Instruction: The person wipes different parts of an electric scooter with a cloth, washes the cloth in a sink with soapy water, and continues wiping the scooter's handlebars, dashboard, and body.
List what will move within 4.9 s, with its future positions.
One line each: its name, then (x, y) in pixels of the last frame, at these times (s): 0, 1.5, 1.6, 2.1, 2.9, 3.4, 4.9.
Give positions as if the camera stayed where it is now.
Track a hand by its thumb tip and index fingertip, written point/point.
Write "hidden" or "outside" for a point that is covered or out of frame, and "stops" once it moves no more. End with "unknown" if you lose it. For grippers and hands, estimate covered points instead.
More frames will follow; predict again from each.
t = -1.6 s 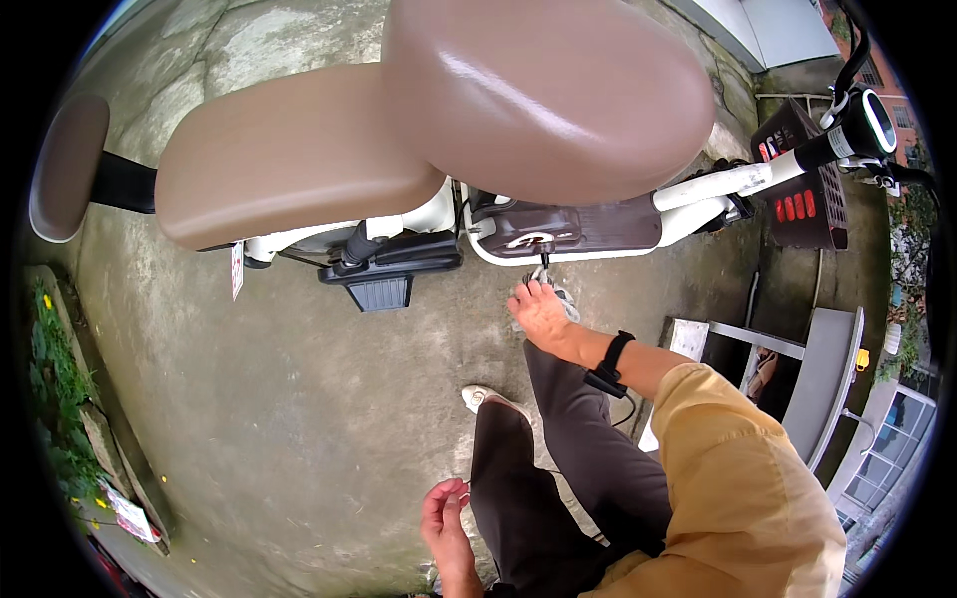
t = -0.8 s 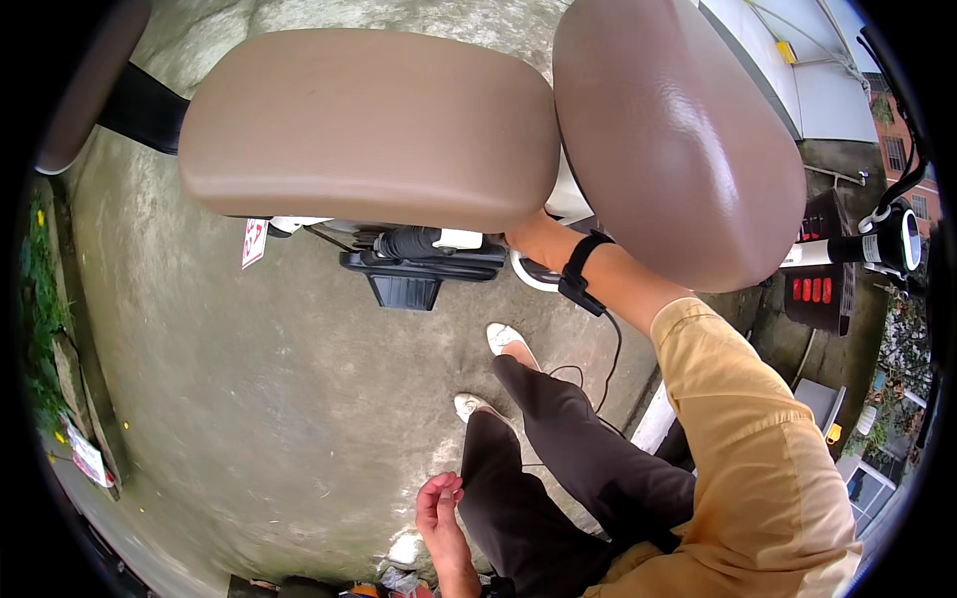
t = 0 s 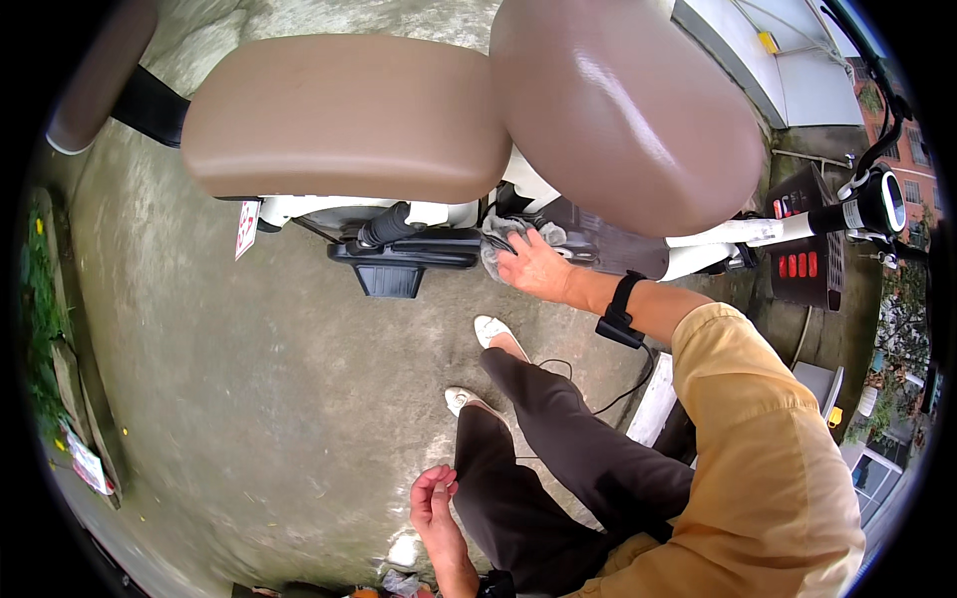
grey cleaning cloth: (511, 239) (624, 296) (653, 295) (624, 298) (643, 287) (667, 254) (546, 217)
left hand: (440, 483)/(440, 471) (476, 393)/(475, 387) (474, 396)/(474, 388) (483, 404)/(485, 395) (485, 396)/(474, 389) (492, 419)/(488, 408) (494, 376)/(490, 358)
right hand: (521, 275)/(513, 266) (637, 289)/(631, 283) (660, 281)/(654, 272) (648, 285)/(638, 279) (655, 268)/(641, 265) (688, 255)/(692, 242) (595, 189)/(586, 174)

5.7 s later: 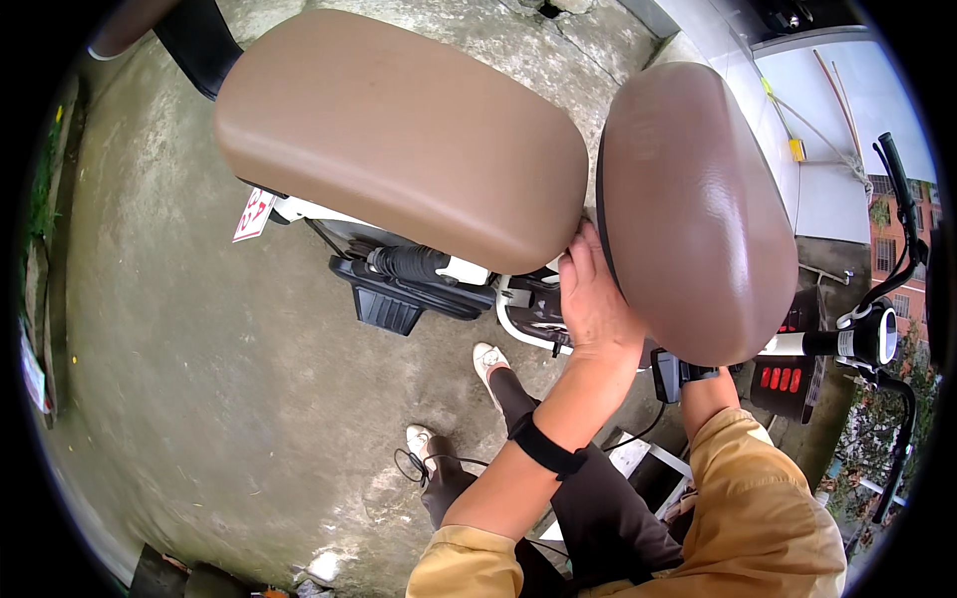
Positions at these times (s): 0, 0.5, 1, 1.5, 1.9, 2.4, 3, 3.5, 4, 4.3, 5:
grey cleaning cloth: (560, 298) (555, 300) (526, 276) (581, 292) (576, 226) (551, 294) (572, 295) (593, 296) (500, 332) (422, 385) (409, 270)
left hand: (631, 267)/(608, 236) (543, 314)/(529, 295) (555, 277)/(545, 263) (579, 306)/(569, 285) (641, 278)/(633, 261) (541, 287)/(523, 273) (532, 245)/(518, 228) (620, 295)/(595, 271) (544, 342)/(531, 321) (399, 442)/(392, 420) (342, 525)/(344, 515)
right hand: (701, 295)/(700, 268) (615, 316)/(621, 288) (578, 268)/(579, 222) (644, 312)/(644, 288) unknown

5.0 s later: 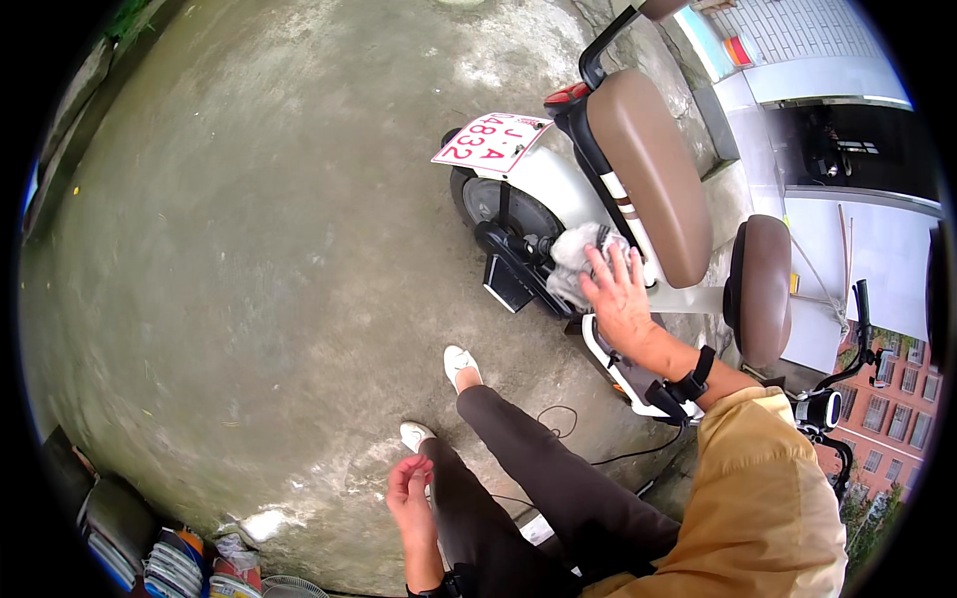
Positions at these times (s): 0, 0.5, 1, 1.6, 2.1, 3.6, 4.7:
grey cleaning cloth: (583, 260) (543, 183) (503, 233) (486, 280) (511, 258) hidden hidden
left hand: (416, 468)/(419, 457) (393, 472)/(394, 462) (387, 484)/(388, 474) (362, 481)/(361, 470) (369, 487)/(368, 475) (347, 415)/(348, 404) (356, 419)/(356, 412)
right hand: (594, 301)/(586, 280) (549, 217)/(534, 195) (533, 256)/(514, 243) (510, 295)/(502, 281) (495, 294)/(482, 278) (622, 294)/(624, 290) (613, 280)/(613, 278)

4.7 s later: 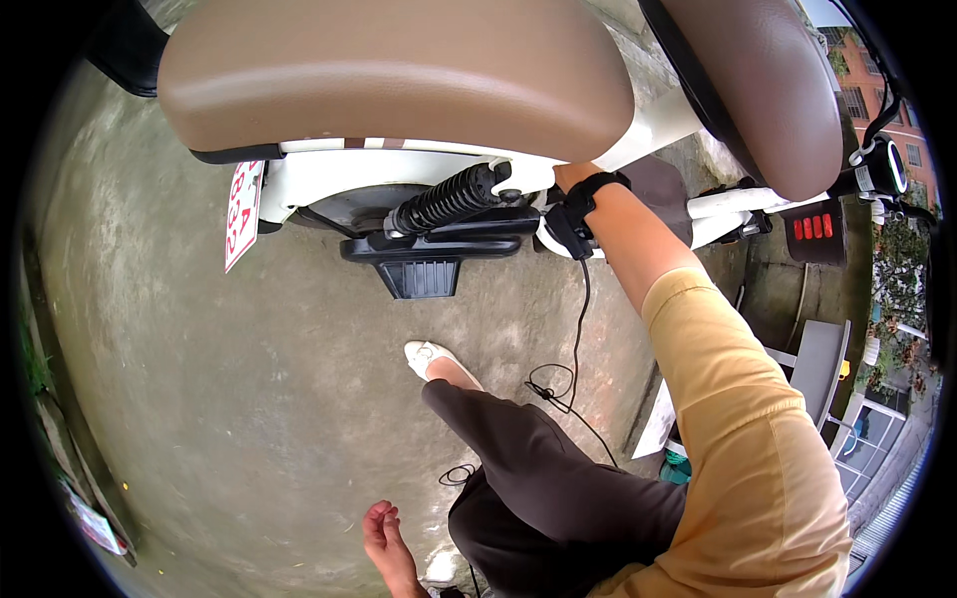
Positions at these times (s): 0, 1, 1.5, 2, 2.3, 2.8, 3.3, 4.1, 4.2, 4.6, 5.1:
grey cleaning cloth: hidden hidden hidden (509, 212) (451, 273) (345, 201) (343, 232) (106, 400) (107, 328) (211, 159) (160, 76)
left hand: (388, 515)/(387, 506) (394, 508)/(391, 497) (392, 527)/(387, 515) (401, 536)/(396, 525) (406, 557)/(400, 546) (414, 562)/(407, 552) (314, 589)/(305, 570) (59, 381)/(127, 303) (78, 379)/(127, 282) (193, 204)/(187, 200) (54, 178)/(83, 168)
right hand: (536, 161)/(537, 156) (524, 181)/(522, 177) (528, 176)/(526, 170) (515, 203)/(516, 185) (479, 287)/(430, 269) (313, 163)/(302, 101) (362, 252)/(355, 206) (95, 313)/(137, 249) (128, 185)/(170, 147) (210, 34)/(215, 24) (166, 36)/(181, 27)

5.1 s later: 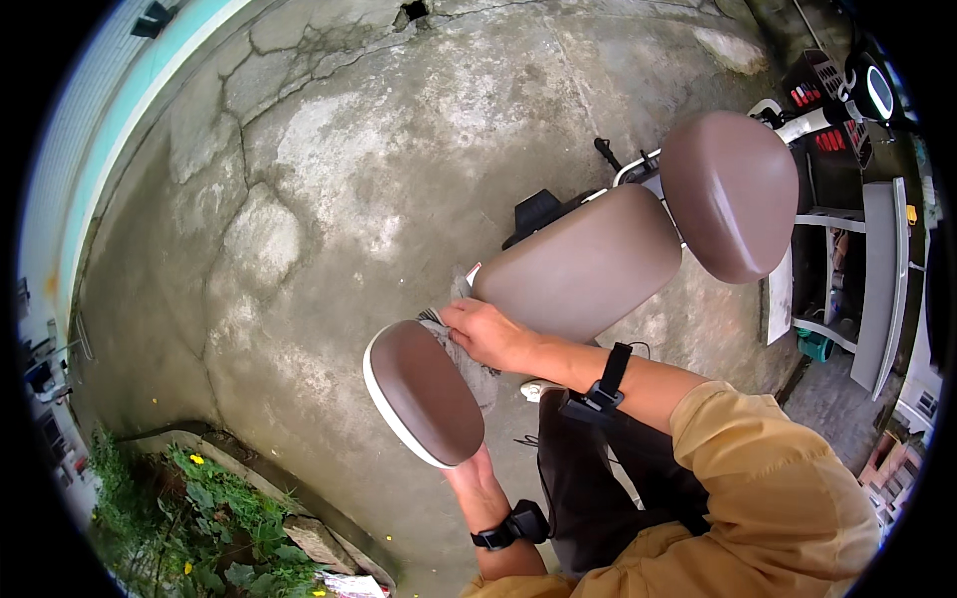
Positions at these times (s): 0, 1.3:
grey cleaning cloth: (465, 351) (493, 494)
left hand: (436, 424)/(432, 404) (457, 480)/(454, 448)
right hand: (450, 337)/(449, 326) (492, 454)/(485, 432)

